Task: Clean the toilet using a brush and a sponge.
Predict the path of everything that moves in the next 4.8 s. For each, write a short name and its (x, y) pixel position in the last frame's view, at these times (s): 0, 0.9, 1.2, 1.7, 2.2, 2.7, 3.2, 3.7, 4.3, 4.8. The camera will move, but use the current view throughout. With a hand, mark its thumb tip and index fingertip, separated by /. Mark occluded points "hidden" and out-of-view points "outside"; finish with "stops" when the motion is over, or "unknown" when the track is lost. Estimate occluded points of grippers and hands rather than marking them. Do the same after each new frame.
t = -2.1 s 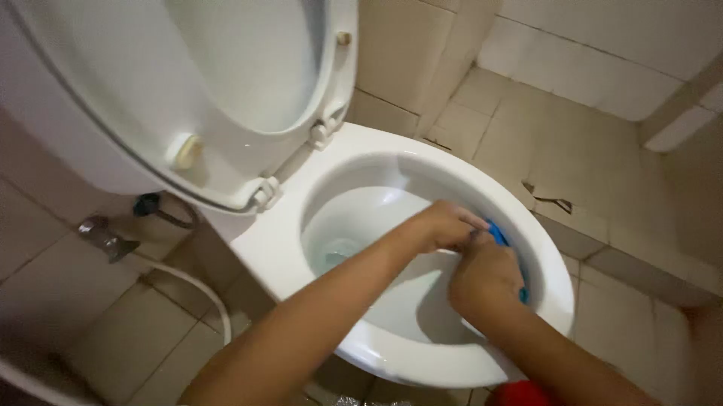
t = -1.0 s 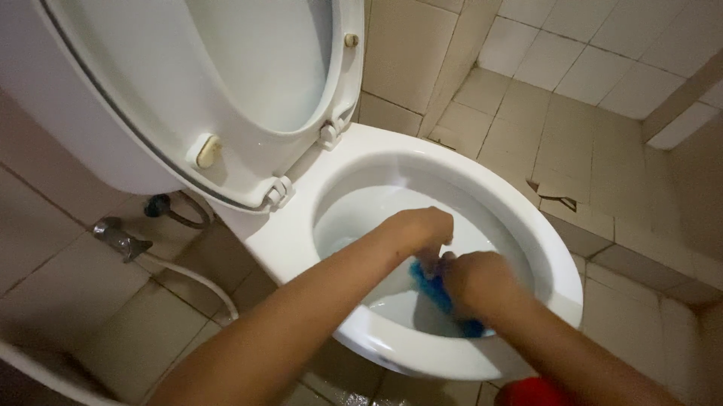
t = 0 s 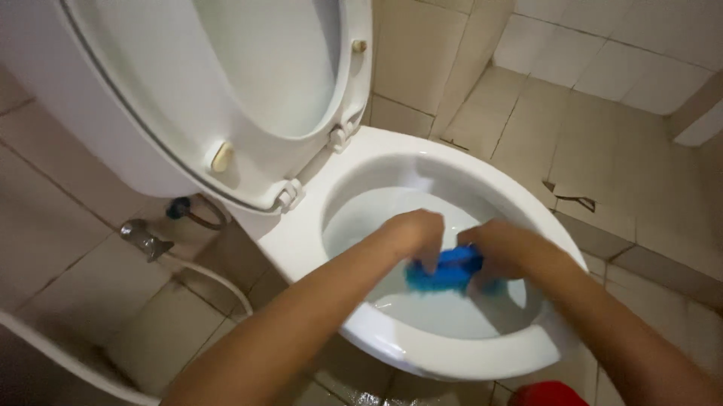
blue scrub brush: (454, 271) (449, 240) (445, 247) (442, 302) (330, 285) (335, 218) (364, 177) (406, 163) (401, 161) (464, 179)
left hand: (424, 274)/(420, 254) (427, 225)/(432, 222) (426, 229)/(429, 226) (413, 283)/(421, 274) (304, 277)/(318, 253) (315, 194)/(317, 195) (346, 159)/(349, 159) (392, 149)/(393, 150) (379, 154)/(382, 154) (446, 162)/(447, 165)
right hand: (474, 294)/(464, 259) (459, 240)/(460, 218) (459, 243)/(452, 231) (463, 321)/(438, 275) (342, 320)/(346, 270) (335, 248)/(336, 190) (362, 203)/(380, 163) (406, 189)/(425, 154) (402, 187)/(419, 159) (466, 208)/(487, 173)

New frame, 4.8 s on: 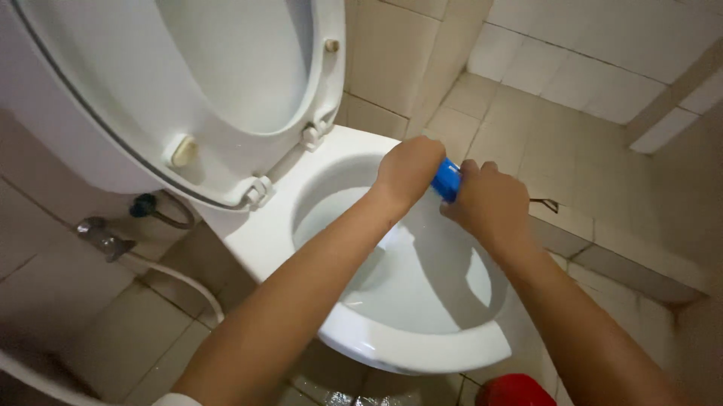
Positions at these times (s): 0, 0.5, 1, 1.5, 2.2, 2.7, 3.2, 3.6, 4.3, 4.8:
blue scrub brush: (446, 179) (480, 224) (498, 261) (505, 283) (551, 269) (630, 323) outside outside outside outside
left hand: (429, 162)/(430, 166) (445, 218)/(453, 213) (461, 252)/(463, 247) (453, 293)/(465, 288) (529, 248)/(531, 248) (646, 338)/(654, 327) outside outside outside outside
right hand: (447, 207)/(467, 173) (496, 249)/(507, 215) (513, 280)/(507, 242) (518, 290)/(511, 260) (586, 301)/(567, 262) (641, 368)/(643, 313) outside outside outside outside

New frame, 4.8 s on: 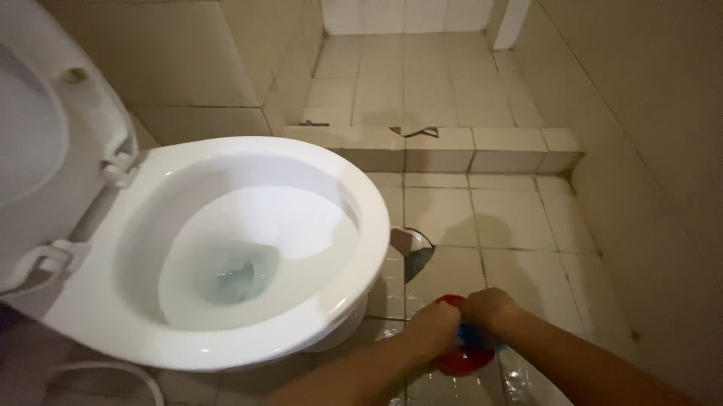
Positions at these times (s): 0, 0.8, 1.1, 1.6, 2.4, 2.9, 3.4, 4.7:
left hand: (457, 344)/(451, 332) (432, 229)/(437, 226) (376, 158)/(378, 131) (264, 62)/(257, 30) unknown
right hand: (495, 344)/(482, 325) (441, 231)/(442, 197) (417, 169)/(433, 118) (338, 27)/outside unknown

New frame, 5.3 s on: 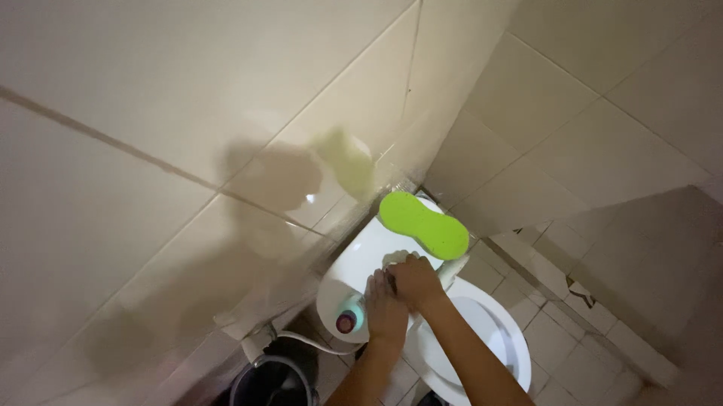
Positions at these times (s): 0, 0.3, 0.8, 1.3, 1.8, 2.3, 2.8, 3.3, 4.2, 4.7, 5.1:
left hand: (400, 297)/(392, 272) (402, 294)/(395, 269) (400, 299)/(391, 275) (412, 303)/(412, 281) (474, 340)/(473, 320) (512, 377)/(509, 343) (518, 387)/(516, 353) (495, 350)/(492, 325) (448, 273)/(444, 241) (433, 233)/(436, 210) (411, 205)/(417, 191)
right hand: (394, 279)/(395, 274) (399, 284)/(400, 278) (396, 290)/(392, 278) (444, 298)/(427, 278) (501, 349)/(496, 324) (547, 402)/(548, 368) (548, 402)/(556, 369) (521, 359)/(528, 328) (467, 287)/(478, 260) (454, 246)/(465, 213) (433, 236)/(450, 203)

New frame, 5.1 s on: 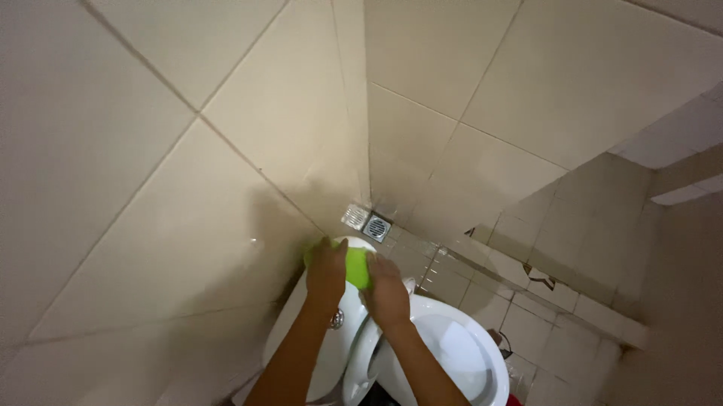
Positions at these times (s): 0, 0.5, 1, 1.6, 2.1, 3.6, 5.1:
lime green sponge: (351, 265) (351, 269) (354, 268) (364, 262) (425, 311) outside outside
left hand: (338, 258)/(343, 241) (339, 262)/(341, 254) (343, 260)/(342, 256) (350, 272)/(351, 252) (398, 356)/(409, 316) outside outside
right hand: (362, 290)/(370, 252) (370, 282)/(365, 256) (372, 281)/(368, 257) (391, 283)/(385, 261) (461, 355)/(462, 324) outside outside

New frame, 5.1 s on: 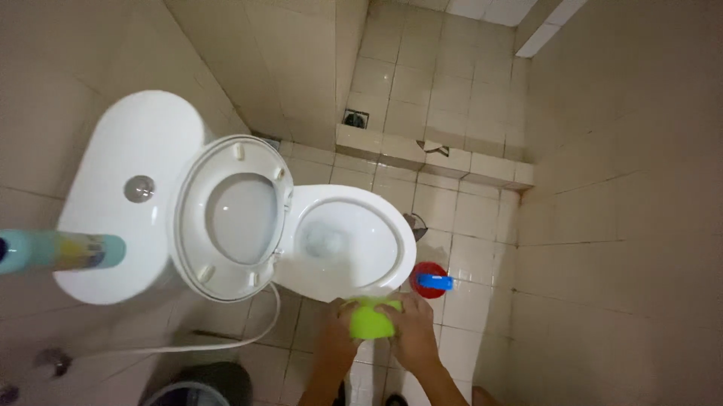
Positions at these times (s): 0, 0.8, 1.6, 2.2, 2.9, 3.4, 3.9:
lime green sponge: (371, 318) (360, 292) (364, 288) (366, 296) (351, 291) (320, 285) (314, 296)
left hand: (364, 335)/(353, 304) (359, 303)/(351, 283) (359, 291)/(356, 281) (360, 300)/(354, 289) (352, 297)/(341, 285) (319, 287)/(307, 278) (306, 294)/(298, 282)
right hand: (388, 333)/(378, 303) (363, 303)/(362, 281) (369, 296)/(368, 282) (370, 301)/(370, 290) (357, 296)/(353, 284) (324, 294)/(320, 282) (321, 310)/(316, 299)

